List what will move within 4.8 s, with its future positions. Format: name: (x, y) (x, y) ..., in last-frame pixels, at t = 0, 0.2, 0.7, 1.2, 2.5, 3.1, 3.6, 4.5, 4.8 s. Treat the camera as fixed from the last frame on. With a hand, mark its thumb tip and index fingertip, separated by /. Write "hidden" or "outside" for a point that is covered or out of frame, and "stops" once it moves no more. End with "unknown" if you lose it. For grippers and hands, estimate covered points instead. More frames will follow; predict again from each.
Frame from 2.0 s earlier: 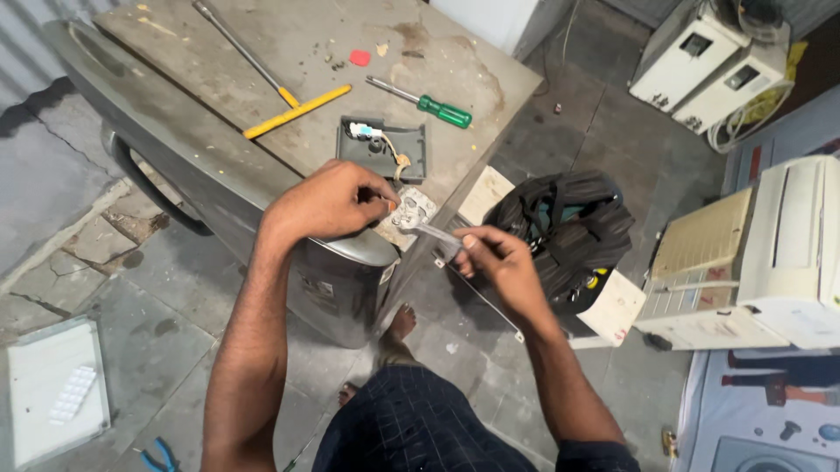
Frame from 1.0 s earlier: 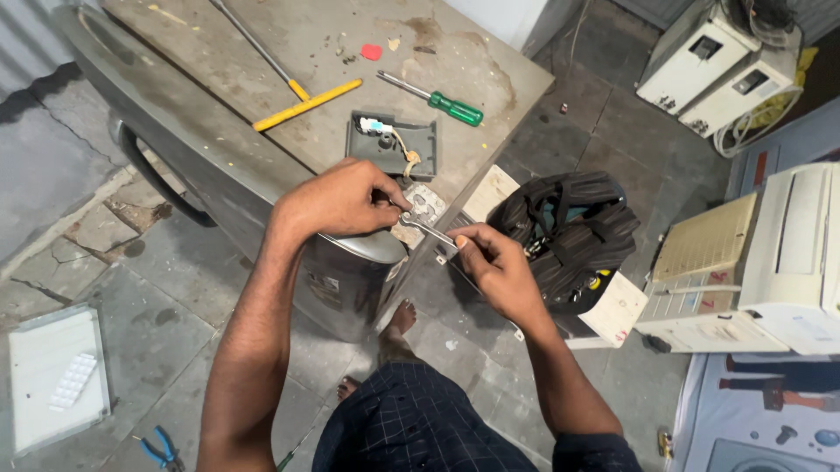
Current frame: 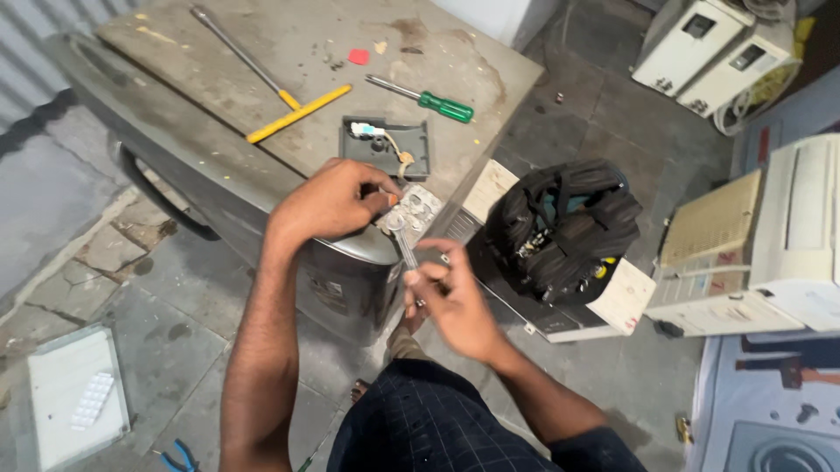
small silver wrench: (409, 258) (443, 229) (434, 201) (423, 197) (440, 197) (422, 192) (439, 224) (440, 199) (441, 200)
left hand: (387, 202)/(398, 195) (385, 202)/(397, 197) (393, 219)/(398, 209) (391, 221)/(397, 209) (389, 216)/(395, 206) (391, 220)/(392, 211) (387, 218)/(398, 208) (390, 214)/(400, 199) (392, 214)/(399, 201)
right hand: (414, 273)/(417, 252) (455, 236)/(443, 229) (444, 195)/(439, 187) (431, 187)/(439, 181) (452, 190)/(454, 194) (427, 179)/(431, 181) (449, 224)/(452, 233) (455, 190)/(455, 196) (453, 191)/(453, 196)

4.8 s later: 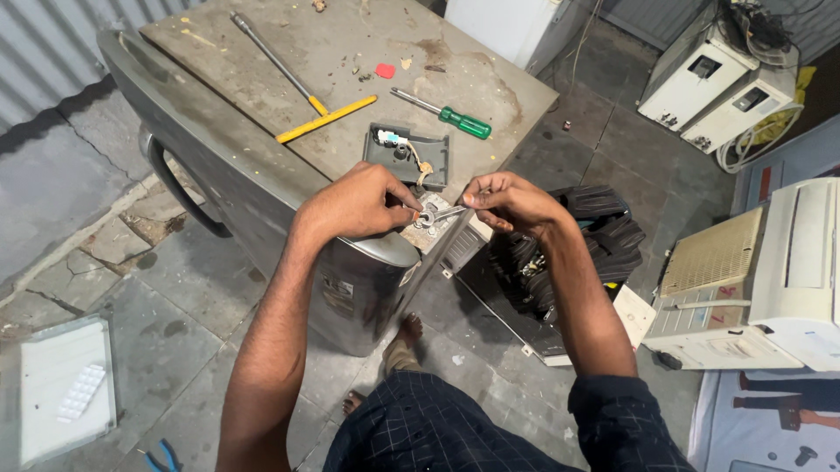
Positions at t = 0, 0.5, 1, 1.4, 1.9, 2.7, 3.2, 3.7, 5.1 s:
small silver wrench: (455, 210) (433, 202) (450, 221) (438, 249) (452, 224) (449, 221) (443, 250) (452, 218) (438, 245)
right hand: (468, 202)/(468, 207) (438, 191)/(450, 191) (457, 219)/(467, 224) (448, 261)/(452, 265) (468, 220)/(471, 225) (456, 216)/(471, 218) (454, 263)/(458, 268) (463, 212)/(468, 217) (447, 255)/(457, 266)

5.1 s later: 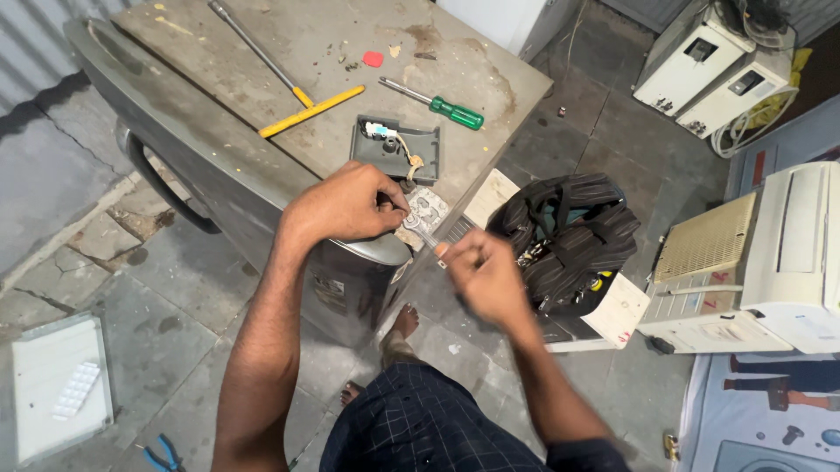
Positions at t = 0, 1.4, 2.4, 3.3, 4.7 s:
small silver wrench: (430, 240) (418, 247) (438, 205) (442, 236) (442, 217)
right hand: (440, 250)/(450, 260) (426, 259)/(437, 264) (448, 197)/(450, 196) (457, 240)/(457, 249) (451, 217)/(466, 222)

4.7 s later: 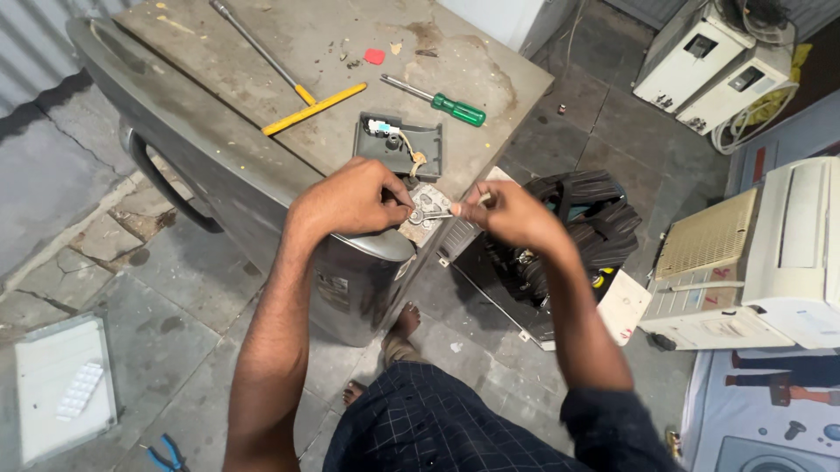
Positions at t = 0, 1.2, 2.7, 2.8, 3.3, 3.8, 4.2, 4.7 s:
small silver wrench: (446, 212) (440, 204) (446, 204) (443, 201) (435, 197) (425, 253) (453, 211) (445, 210)
right hand: (455, 212)/(470, 217) (449, 198)/(453, 195) (459, 203)/(443, 198) (455, 200)/(440, 197) (444, 194)/(434, 190) (434, 261)/(434, 245) (464, 212)/(455, 209) (454, 210)/(448, 202)

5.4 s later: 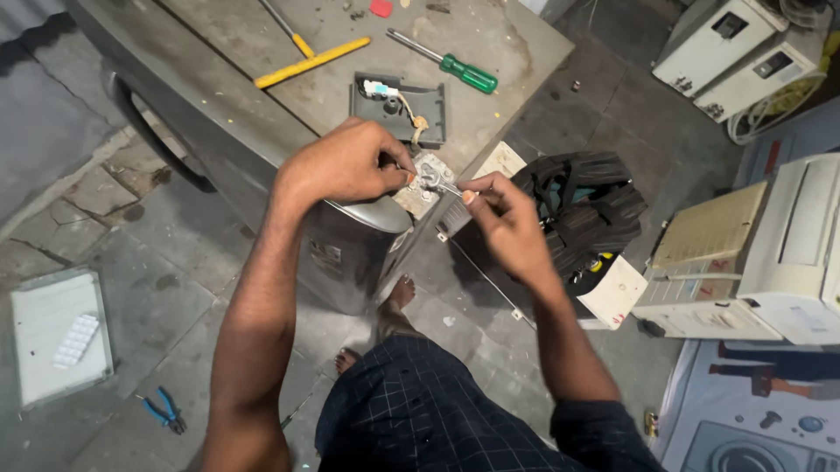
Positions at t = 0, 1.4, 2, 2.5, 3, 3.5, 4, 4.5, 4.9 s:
small silver wrench: (455, 191) (454, 199) (454, 159) (430, 153) (424, 164) (441, 204) (456, 173) (435, 165) (427, 162)
right hand: (462, 199)/(458, 192) (461, 204)/(462, 199) (442, 173)/(443, 167) (429, 166)/(427, 158) (433, 176)/(435, 165) (437, 205)/(455, 205) (452, 175)/(459, 175) (431, 169)/(435, 158) (436, 175)/(440, 164)

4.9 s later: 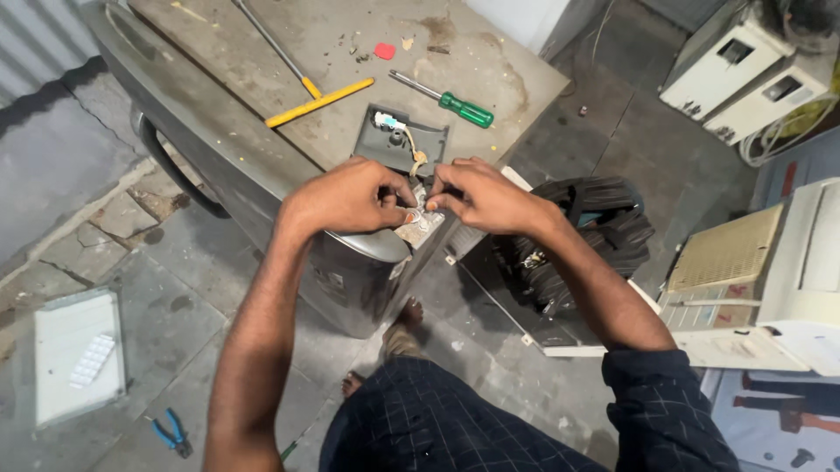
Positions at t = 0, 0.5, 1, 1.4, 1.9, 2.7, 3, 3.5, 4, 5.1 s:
small silver wrench: (424, 195) (426, 203) (427, 204) (427, 210) (424, 218) (428, 210) (427, 215) (430, 208) (434, 207) (488, 141)
left hand: (403, 222)/(410, 203) (413, 271)/(413, 217) (409, 270)/(410, 220) (405, 269)/(406, 219) (396, 274)/(400, 228) (405, 266)/(407, 220) (404, 265)/(404, 221) (407, 270)/(403, 221) (409, 266)/(400, 217) (425, 225)/(420, 214)
right hand: (432, 208)/(437, 197) (425, 217)/(438, 201) (422, 217)/(440, 202) (420, 221)/(439, 210) (414, 224)/(438, 217) (422, 216)/(443, 212) (419, 218)/(442, 216) (422, 211)/(443, 215) (427, 209)/(447, 216) (506, 136)/(509, 130)

